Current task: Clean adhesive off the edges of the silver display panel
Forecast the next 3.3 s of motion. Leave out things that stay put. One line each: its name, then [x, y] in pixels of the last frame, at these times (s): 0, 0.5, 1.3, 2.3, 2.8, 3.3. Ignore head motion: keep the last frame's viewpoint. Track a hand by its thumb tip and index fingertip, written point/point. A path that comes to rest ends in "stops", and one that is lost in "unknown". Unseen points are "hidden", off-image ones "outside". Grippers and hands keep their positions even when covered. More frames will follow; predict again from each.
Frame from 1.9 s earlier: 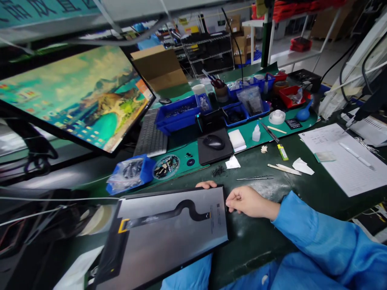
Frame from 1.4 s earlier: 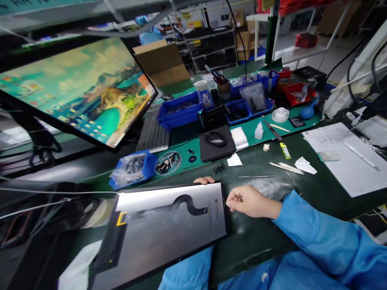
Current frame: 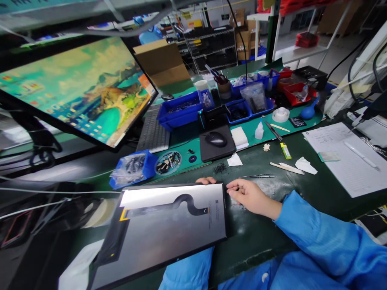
right hand: [228, 193]/[226, 190] [227, 206]/[228, 208] [229, 219]/[228, 219] [226, 199]/[225, 189] [226, 208]/[227, 209] [229, 210]/[227, 212]

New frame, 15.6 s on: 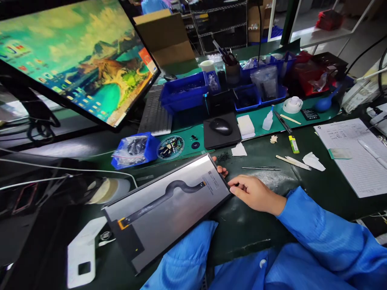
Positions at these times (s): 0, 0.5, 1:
right hand: [232, 189]/[228, 187] [235, 189]/[235, 196] [236, 189]/[236, 195]

